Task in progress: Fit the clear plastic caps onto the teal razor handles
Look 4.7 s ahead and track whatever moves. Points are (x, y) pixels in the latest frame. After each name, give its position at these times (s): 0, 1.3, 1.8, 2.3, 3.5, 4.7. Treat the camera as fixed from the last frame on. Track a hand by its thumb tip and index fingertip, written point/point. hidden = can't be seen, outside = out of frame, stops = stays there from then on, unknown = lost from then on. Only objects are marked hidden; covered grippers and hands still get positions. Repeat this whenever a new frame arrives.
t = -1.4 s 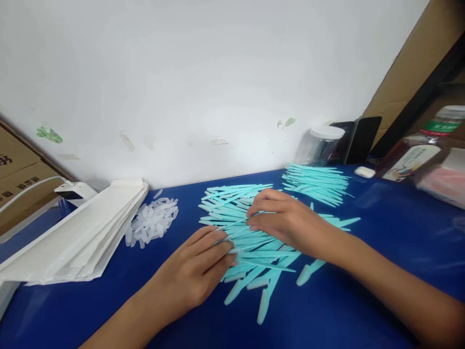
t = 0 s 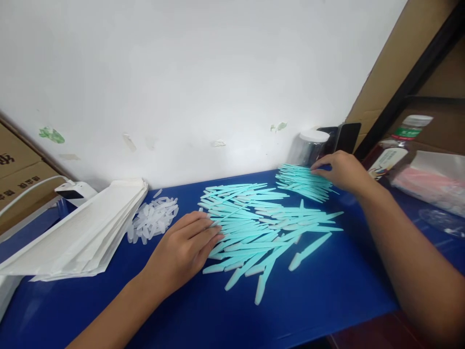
pair of teal razor handles: hidden (236, 218) (297, 158) (304, 168) hidden hidden
few clear plastic caps: (216, 224) (222, 222) (201, 208) (165, 204) hidden hidden
left hand: (219, 236)/(224, 231) (223, 235)/(226, 232) (204, 222)/(205, 222) (168, 206)/(156, 215) (214, 233)/(212, 222) (213, 226)/(214, 216)
right hand: (314, 170)/(314, 171) (250, 222)/(248, 228) (305, 163)/(303, 163) (314, 166)/(311, 165) (249, 228)/(244, 209) (250, 214)/(249, 216)

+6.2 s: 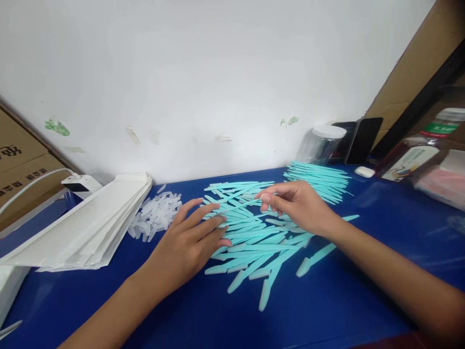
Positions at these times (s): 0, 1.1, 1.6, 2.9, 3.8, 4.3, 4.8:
small bunch of teal razors: hidden hidden hidden (253, 214) (313, 159) (317, 166) hidden
left hand: (228, 240)/(233, 234) (232, 247)/(235, 239) (256, 277)/(247, 270) (246, 265)/(237, 263) (211, 225)/(212, 223) (221, 235)/(220, 231) (220, 231)/(219, 227)
right hand: (259, 198)/(258, 206) (286, 203)/(290, 204) (269, 219)/(257, 219) (265, 216)/(261, 223) (324, 166)/(323, 165) (330, 166)/(328, 165) (281, 184)/(279, 183)

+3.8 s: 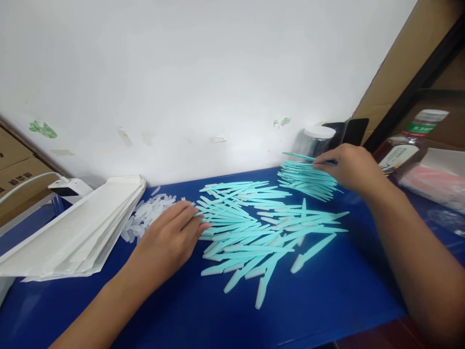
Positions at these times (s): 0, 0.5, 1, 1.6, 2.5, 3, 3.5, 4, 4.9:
small bunch of teal razors: hidden hidden hidden (232, 218) (311, 154) (306, 164) hidden hidden hidden
few clear plastic caps: (198, 210) (202, 211) (202, 210) (213, 219) (189, 203) (168, 203) hidden hidden hidden
left hand: (207, 225)/(207, 223) (216, 235)/(216, 231) (216, 232)/(215, 228) (221, 236)/(221, 231) (198, 217)/(199, 211) (173, 205)/(166, 210) (168, 208)/(161, 209) (155, 205)/(165, 197) (206, 227)/(209, 219)
right hand: (316, 165)/(315, 164) (322, 165)/(320, 164) (275, 183)/(273, 182) (247, 223)/(241, 229) (320, 160)/(315, 159) (316, 161)/(314, 163) (289, 170)/(289, 173) (280, 181)/(280, 185) (271, 219)/(278, 215)

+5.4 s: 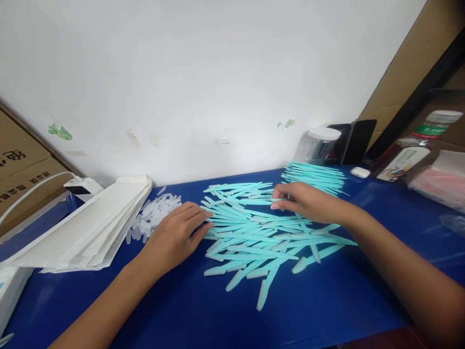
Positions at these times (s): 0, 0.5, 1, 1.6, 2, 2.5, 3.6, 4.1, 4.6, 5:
capped teal razor: hidden hidden hidden hidden hidden hidden hidden hidden (271, 221) (267, 190)
left hand: (210, 226)/(215, 218) (219, 231)/(223, 229) (220, 231)/(225, 217) (242, 257)/(245, 247) (243, 260)/(247, 248) (242, 262)/(246, 251) (243, 266)/(251, 259) stops
right hand: (271, 206)/(279, 208) (268, 224)/(281, 223) (272, 185)/(264, 192) (255, 224)/(244, 226) (252, 231)/(239, 224) (253, 231)/(243, 227) (266, 212)/(271, 215) (266, 218)/(267, 218) (273, 223)/(281, 222) (271, 195)/(277, 208)

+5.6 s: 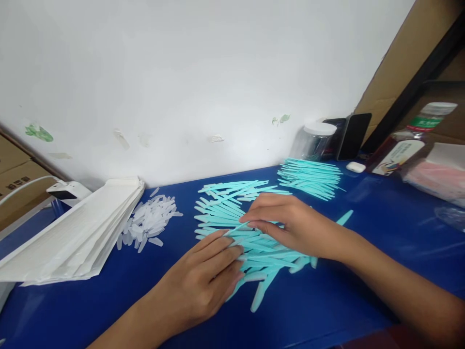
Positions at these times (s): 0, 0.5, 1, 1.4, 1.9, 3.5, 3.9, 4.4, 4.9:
small bunch of teal razors: hidden hidden hidden hidden hidden hidden hidden (236, 227) (251, 209)
capped teal razor: (238, 228) (211, 189) (199, 186) (203, 190) (211, 191) (208, 195) hidden hidden hidden
capped teal razor: hidden (268, 223) (266, 204) (236, 216) hidden hidden hidden hidden hidden
left hand: (239, 274)/(246, 268) (213, 242)/(217, 230) (212, 231)/(212, 221) (216, 235)/(215, 221) (217, 236)/(218, 229) (219, 241)/(220, 235) (233, 256)/(232, 249) (239, 265)/(236, 258) (230, 254)/(228, 250)
right hand: (253, 228)/(239, 227) (272, 218)/(275, 215) (272, 204)/(275, 206) (256, 210)/(258, 212) (249, 225)/(245, 216) unknown

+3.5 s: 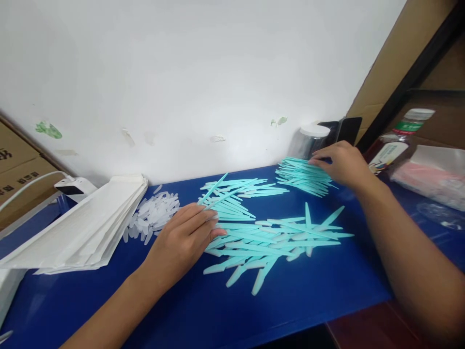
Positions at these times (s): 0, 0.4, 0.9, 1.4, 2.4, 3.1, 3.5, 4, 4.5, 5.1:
small bunch of teal razors: hidden hidden (237, 219) (251, 202) (297, 173) hidden hidden hidden hidden hidden
few clear plastic caps: hidden (223, 221) (227, 222) (220, 223) (189, 194) (156, 205) hidden hidden hidden hidden
left hand: (223, 230)/(224, 224) (235, 243)/(235, 237) (241, 252)/(238, 246) (233, 242)/(231, 239) (201, 213)/(198, 211) (161, 205)/(155, 207) (151, 206)/(157, 202) (156, 208)/(162, 205) (161, 206)/(157, 206) (232, 251)/(233, 226)

